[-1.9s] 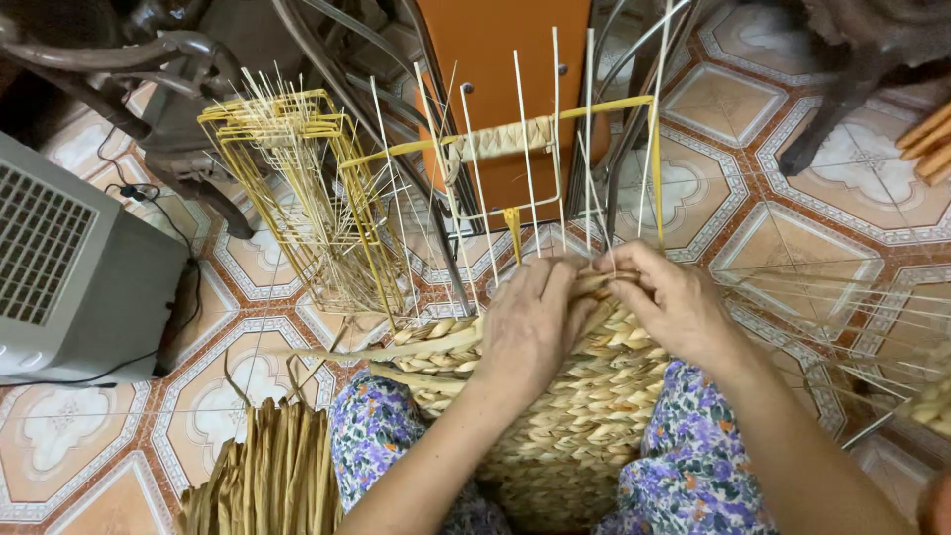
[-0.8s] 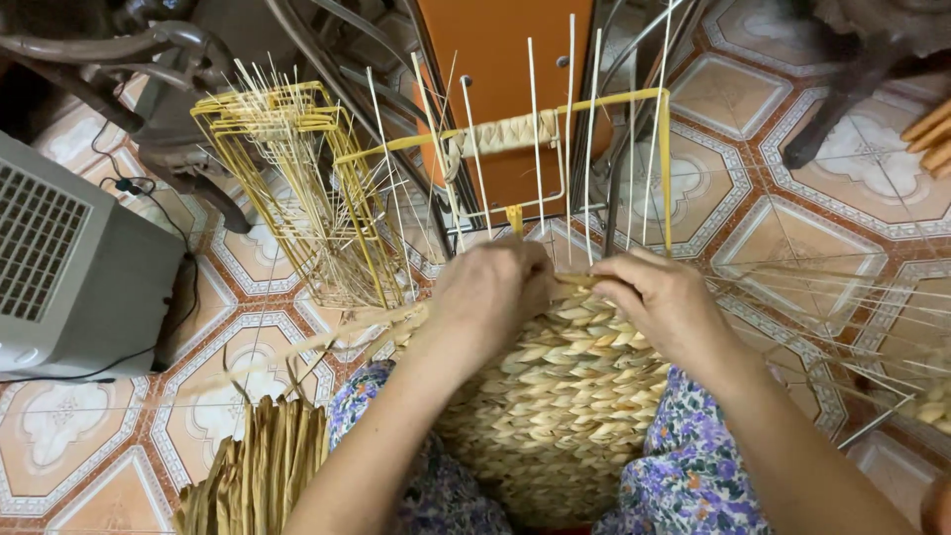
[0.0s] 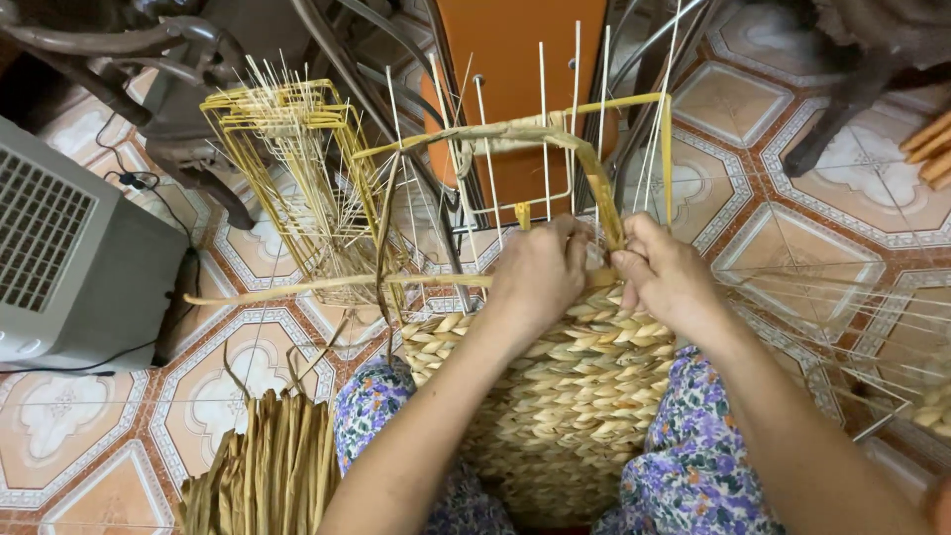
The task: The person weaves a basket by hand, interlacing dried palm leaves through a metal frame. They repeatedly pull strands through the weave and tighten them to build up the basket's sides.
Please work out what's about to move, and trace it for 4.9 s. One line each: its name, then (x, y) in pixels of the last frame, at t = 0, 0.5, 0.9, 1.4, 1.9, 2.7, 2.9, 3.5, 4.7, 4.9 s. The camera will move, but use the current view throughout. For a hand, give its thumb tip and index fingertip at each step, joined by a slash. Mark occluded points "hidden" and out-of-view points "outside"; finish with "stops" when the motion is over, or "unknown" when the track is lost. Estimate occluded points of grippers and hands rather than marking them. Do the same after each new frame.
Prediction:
dried palm leaf strand: (386, 279) (356, 409) (406, 392) (415, 385) (410, 313) (437, 332) (353, 210) (410, 360) (416, 280) (454, 309)
dried palm leaf strand: (461, 134) (418, 252) (568, 307) (429, 358) (426, 306) (496, 275) (530, 322) (425, 339) (367, 389) (344, 445)
left hand: (585, 230)/(584, 235) (557, 197)/(597, 212) (550, 301)/(534, 267) (572, 310)/(570, 285) (564, 290)/(572, 273) (571, 253)/(583, 251) (540, 262)/(569, 269) (538, 320)/(529, 303) (564, 253)/(563, 242) (526, 236)/(555, 251)
right hand: (615, 256)/(613, 243) (609, 267)/(596, 252) (603, 269)/(601, 262) (666, 228)/(655, 227) (584, 297)/(582, 290) (600, 266)/(590, 258) (584, 278)/(578, 272) (585, 275)/(589, 265) (589, 272)/(586, 260) (579, 276)/(565, 270)

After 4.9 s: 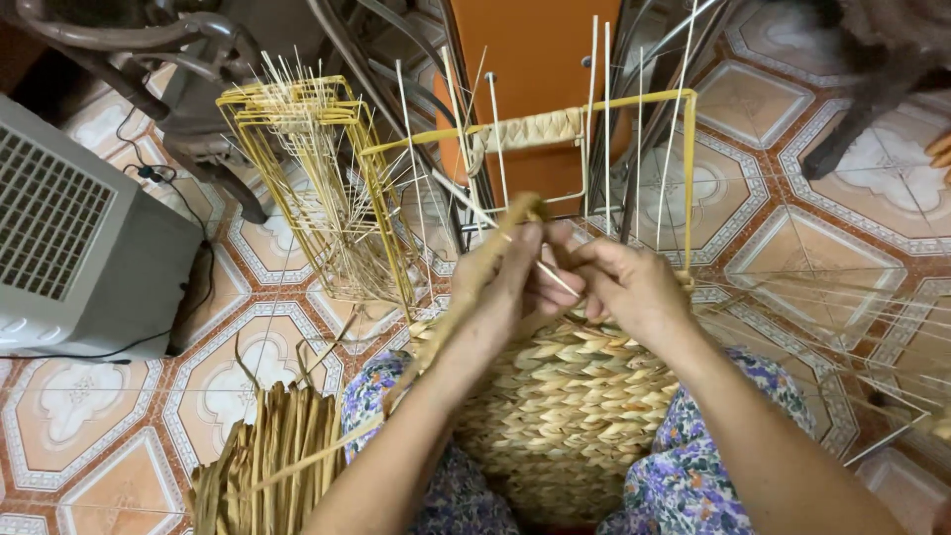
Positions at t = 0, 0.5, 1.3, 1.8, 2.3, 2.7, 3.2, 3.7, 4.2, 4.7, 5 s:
partly woven basket on metal frame: (557, 333) (550, 330) (547, 334) (545, 337) (549, 334) (548, 337) (543, 337) (548, 334) (557, 326) (521, 326) (540, 323)
dried palm leaf strand: (461, 305) (488, 366) (376, 376) (387, 355) (423, 216) (462, 128) (618, 142) (501, 256) (378, 335) (306, 330) (365, 310)
dried palm leaf strand: (349, 437) (503, 307) hidden hidden (377, 397) (508, 357) (505, 364) (503, 356) (503, 356) (471, 294) (396, 254)
left hand: (533, 234)/(561, 250) (474, 320)/(474, 311) (507, 302)/(506, 298) (510, 297)/(513, 292) (538, 342)/(531, 327) (525, 269)/(515, 207) (522, 278)/(511, 277) (465, 314)/(482, 310) (433, 411)/(421, 392) (451, 297)/(442, 283) (510, 281)/(498, 268)
right hand: (584, 276)/(571, 270) (566, 280)/(566, 278) (541, 299)/(548, 292) (550, 291)/(553, 289) (564, 279)/(573, 265) (550, 291)/(546, 280) (571, 282)/(564, 267) (692, 233)/(693, 224) (670, 237)/(666, 230) (531, 304)/(527, 278) (538, 283)/(534, 271)

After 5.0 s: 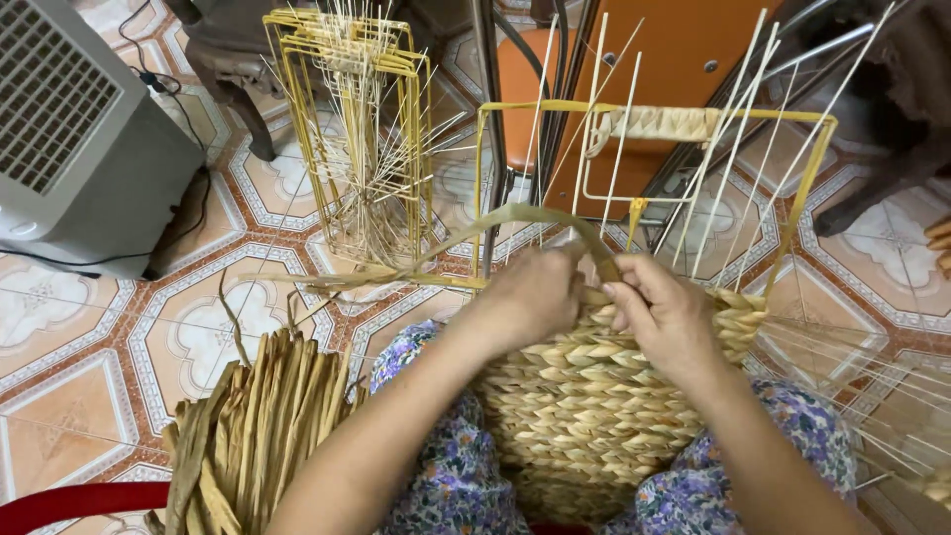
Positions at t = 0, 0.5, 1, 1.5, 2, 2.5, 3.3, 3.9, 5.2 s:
dried palm leaf strand: (431, 278) (420, 402) (380, 237) (546, 115) (389, 322) (402, 276) (366, 387) (497, 319) (554, 143)
dried palm leaf strand: (483, 226) (442, 305) (427, 306) (411, 308) (367, 341) (527, 257) (668, 256) (490, 281) hidden
left hand: (596, 280)/(581, 264) (612, 350)/(595, 266) (560, 299)/(555, 269) (589, 263)/(586, 267) (485, 320)/(507, 297) (520, 286)/(518, 285) (531, 256)/(544, 279) (458, 283)/(453, 253) (534, 266)/(519, 267)
right hand: (610, 288)/(607, 275) (604, 291)/(602, 290) (570, 294)/(568, 281) (590, 278)/(582, 275) (593, 282)/(582, 271) (562, 276)/(559, 271) (567, 272)/(551, 249) (540, 286)/(542, 271) (548, 273)/(542, 265)

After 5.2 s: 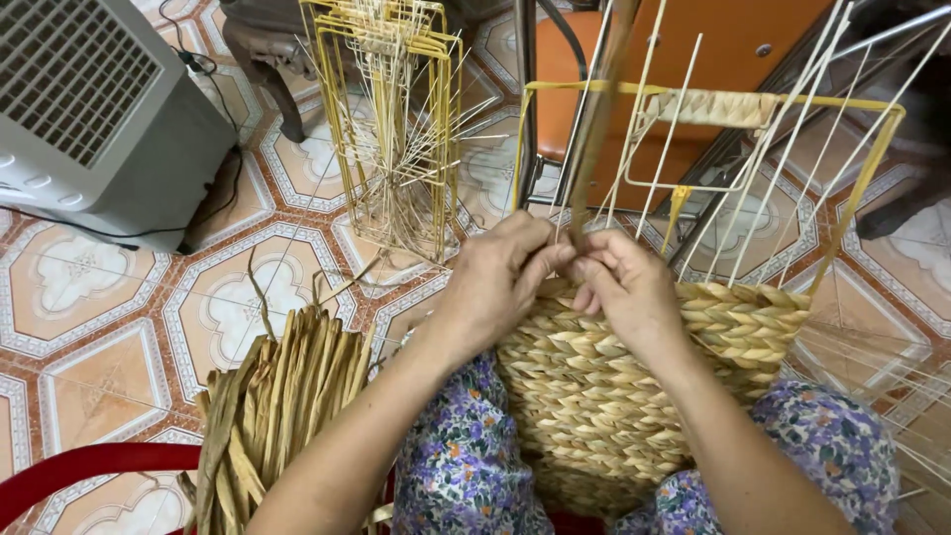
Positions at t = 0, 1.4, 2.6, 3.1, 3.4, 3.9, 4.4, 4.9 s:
dried palm leaf strand: (594, 126) (488, 184) hidden (535, 140) (527, 159) (413, 266) (418, 208) (526, 239)
dried palm leaf strand: hidden (384, 309) (509, 275) (497, 287) (489, 295) (476, 308) (439, 264) (453, 216)
left hand: (567, 256)/(551, 256) (506, 202)/(525, 218) (500, 282)/(488, 266) (495, 228)/(502, 206) (504, 224)/(525, 230) (432, 275)/(429, 256) (493, 288)/(505, 286) (513, 256)/(514, 236)
right hand: (579, 264)/(572, 255) (560, 258)/(553, 250) (509, 291)/(510, 260) (530, 248)/(545, 228) (525, 257)/(528, 252) (479, 276)/(459, 243) (468, 260)/(482, 246) (556, 233)/(547, 210)

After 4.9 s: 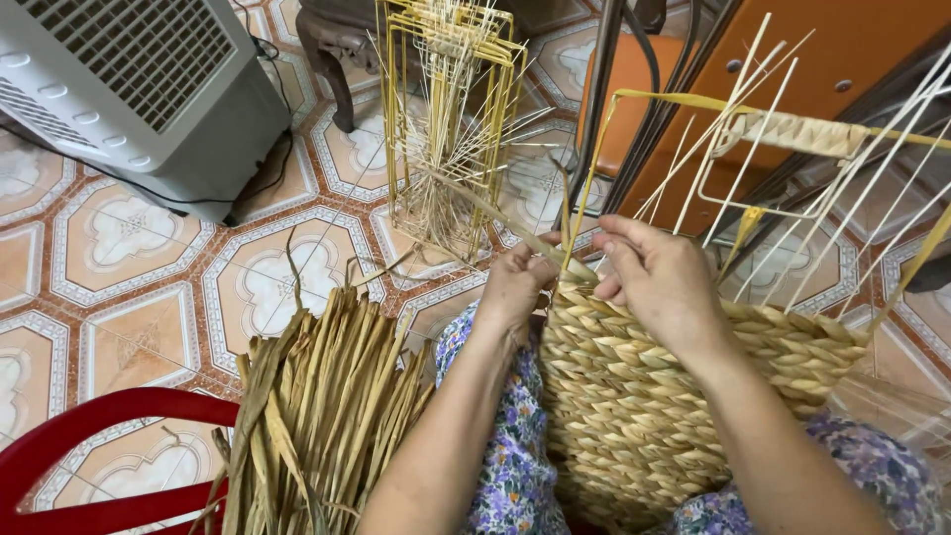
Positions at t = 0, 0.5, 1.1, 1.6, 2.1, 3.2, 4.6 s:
partly woven basket on metal frame: (695, 339) (695, 334) (700, 343) (693, 342) (698, 344) (663, 333) (679, 338)
dried palm leaf strand: (580, 245) (657, 221) (611, 356) (623, 210) (624, 290) (637, 281) (634, 305)
dried palm leaf strand: (498, 217) (481, 225) (589, 369) (562, 381) (603, 394) (578, 376) (578, 376)
left hand: (560, 261)/(561, 242) (540, 251)/(560, 254) (577, 302)/(585, 280) (574, 268)/(570, 263) (590, 259)/(592, 262) (395, 333)/(401, 325) (606, 411)/(596, 426)
right hand: (611, 242)/(603, 220) (597, 246)/(600, 235) (579, 361)/(574, 330) (590, 290)/(588, 279) (647, 306)/(669, 307) (686, 302)/(689, 307) (713, 390)/(699, 363)

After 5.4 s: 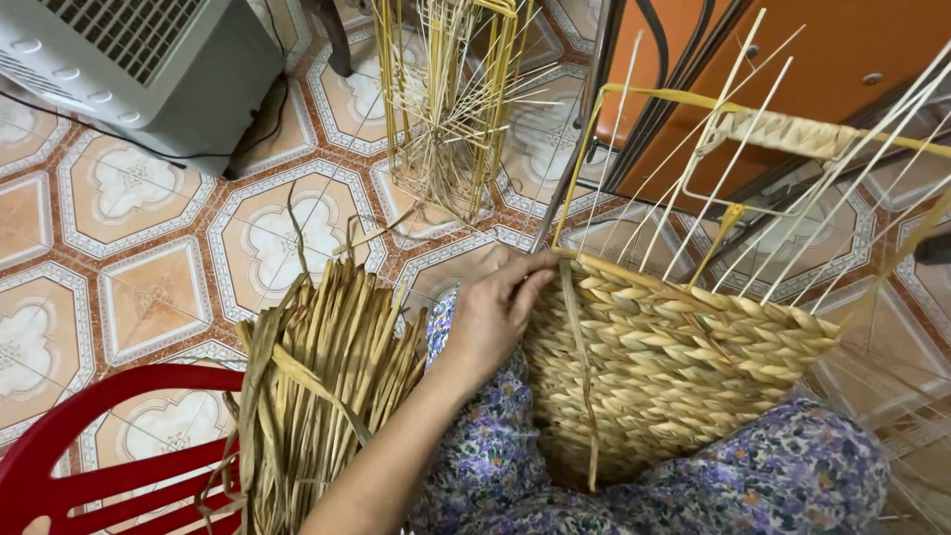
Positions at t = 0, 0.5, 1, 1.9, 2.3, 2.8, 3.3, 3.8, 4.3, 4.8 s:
dried palm leaf strand: (639, 281) (606, 272) (605, 269) (626, 235) (634, 293) (629, 293) (627, 296) (635, 314) (630, 327) (649, 329)
dried palm leaf strand: (582, 364) (569, 370) (574, 364) (713, 301) (643, 278) (643, 271) hidden hidden hidden hidden
long dried palm leaf strand: (708, 364) (765, 360) (758, 357) (770, 386) (822, 398) (837, 401) (783, 257) (860, 318) (727, 307) (782, 314)
left hand: (551, 280)/(554, 259) (574, 270)/(566, 259) (577, 260)/(570, 254) (594, 247)/(596, 247) (612, 248)/(608, 254) (613, 240)/(604, 238) (612, 263)/(602, 256) (613, 254)/(613, 250) (636, 244)/(639, 256) (634, 263)/(625, 231)
right hand: (848, 381)/(844, 370) (626, 282)/(629, 272) (589, 273)/(604, 262) (614, 268)/(613, 264) (655, 289)/(675, 289) (649, 322)/(664, 309) (645, 267)/(644, 249) (692, 269)/(686, 248) (702, 320)/(722, 298) (649, 319)/(677, 303)

